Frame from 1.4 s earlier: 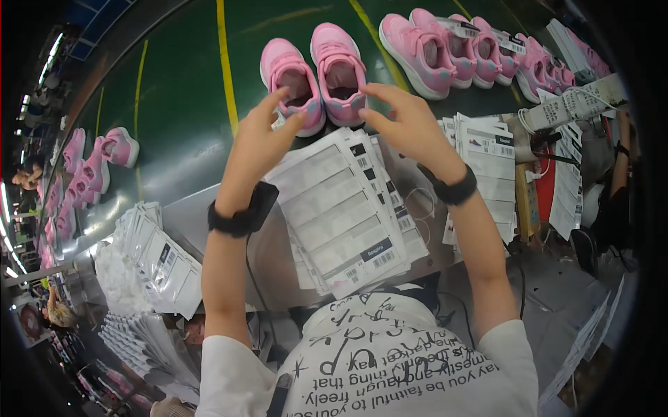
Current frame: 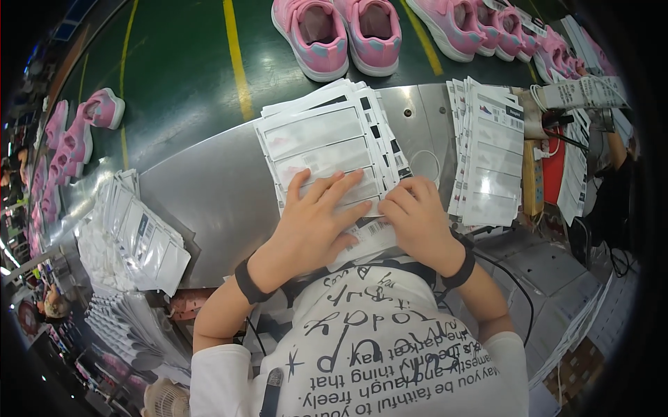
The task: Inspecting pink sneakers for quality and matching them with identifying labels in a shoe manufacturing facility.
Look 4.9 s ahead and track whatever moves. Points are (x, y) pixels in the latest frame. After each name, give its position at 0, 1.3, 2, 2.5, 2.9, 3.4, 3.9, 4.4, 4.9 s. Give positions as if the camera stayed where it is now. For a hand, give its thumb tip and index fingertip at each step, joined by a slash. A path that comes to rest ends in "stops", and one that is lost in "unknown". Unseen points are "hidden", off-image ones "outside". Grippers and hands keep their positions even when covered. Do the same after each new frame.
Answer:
sheet of shoe labels: (322, 167) (322, 167) (329, 165) (391, 190) (329, 192) (325, 179) (341, 176) (345, 187) (345, 187)
barcode label sticker: (365, 238) outside (464, 14) stops
barcode label sticker: hidden hidden hidden (403, 295) (346, 260) (352, 258) (357, 257) stops
left hand: (350, 244)/(368, 207) (292, 186)/(274, 196) (323, 198)/(315, 201) (345, 206)/(313, 138) (273, 199)/(236, 162) (333, 232)/(267, 182) (358, 235)/(284, 180) (321, 218)/(261, 165) (249, 208)/(193, 165)
right hand: (383, 220)/(385, 207) outside (336, 272)/(342, 198) (447, 242)/(442, 192) (389, 203)/(410, 155) (357, 237)/(390, 166) (356, 238)/(397, 167) (389, 216)/(414, 155) (399, 207)/(407, 157)

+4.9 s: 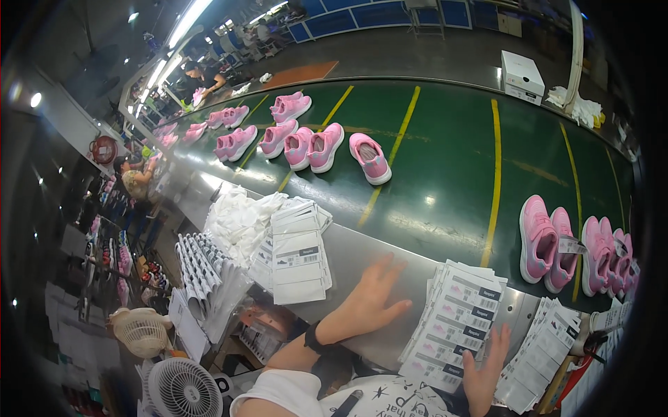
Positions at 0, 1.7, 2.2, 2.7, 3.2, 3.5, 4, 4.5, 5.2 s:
pink sneaker, right foot: (369, 158) (369, 158) (377, 153) (362, 149) (424, 186) (498, 334) (478, 338) (469, 343) (489, 344)
pink sneaker, left foot: (326, 147) (326, 147) (326, 147) (358, 135) (477, 208) (470, 313) (461, 307) (444, 322) (463, 318)
left hand: (406, 302)/(397, 256) outside (409, 188)/(400, 161) (348, 179)/(339, 151) (397, 205)/(392, 200) (415, 373)/(437, 351) (412, 336)/(426, 303) (427, 353)/(442, 333) (477, 291)/(474, 288)
right hand: (469, 358)/(494, 331) (467, 354)/(496, 335) (462, 352)/(484, 335) (475, 344)/(494, 329) (456, 375)/(496, 333) (464, 363)/(513, 335) (459, 374)/(493, 349) (460, 371)/(471, 356) (496, 299)/(494, 295)

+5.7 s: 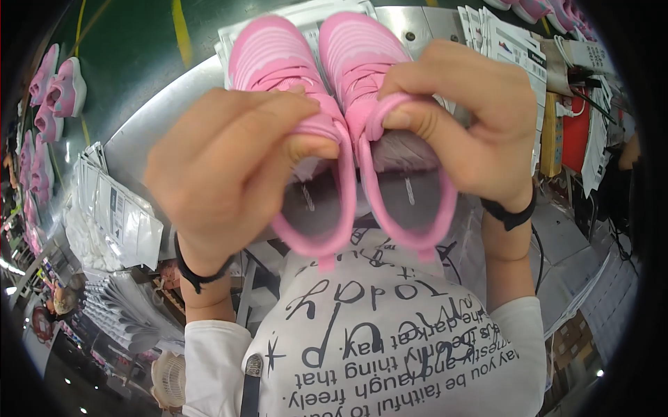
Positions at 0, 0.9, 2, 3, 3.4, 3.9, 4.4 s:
left hand: (310, 129)/(298, 94) (366, 315)/(365, 310) (353, 318)/(351, 306) (267, 260)/(265, 245) (271, 210)/(228, 157) (289, 188)/(246, 129) (318, 176)/(297, 124)
right hand: (391, 111)/(389, 90) (412, 296)/(409, 281) (407, 306)/(408, 296) (472, 188)/(477, 184) (465, 189)/(477, 171) (432, 180)/(448, 142) (402, 154)/(405, 122)

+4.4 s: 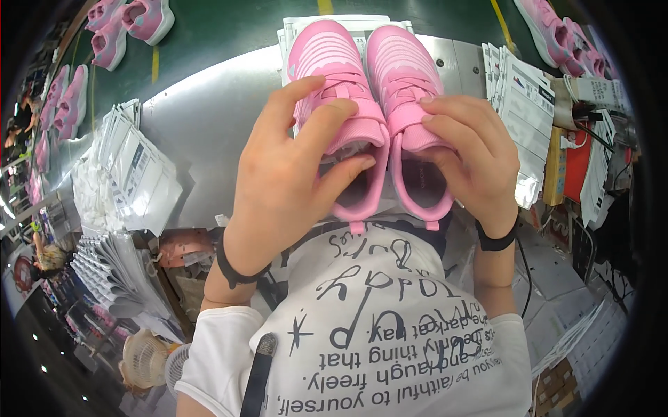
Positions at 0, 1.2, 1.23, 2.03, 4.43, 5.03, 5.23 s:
sheet of shoe labels: (357, 36) (357, 36) (357, 36) (357, 36) (357, 36) (364, 106) (367, 107)
pink sneaker, right foot: (411, 120) (432, 161) (433, 162) (412, 149) outside outside outside
pink sneaker, left foot: (336, 117) (349, 152) (353, 152) (354, 136) outside outside outside
left hand: (350, 155)/(344, 102) (363, 110)/(357, 103) (353, 121)/(350, 110) (347, 197)/(341, 149) outside (306, 178)/(302, 156) (320, 187)/(314, 162)
right hand: (423, 149)/(429, 116) (423, 92)/(420, 95) (419, 103)/(416, 102) (405, 195)/(424, 177) outside (425, 176)/(435, 159) (410, 179)/(431, 154)

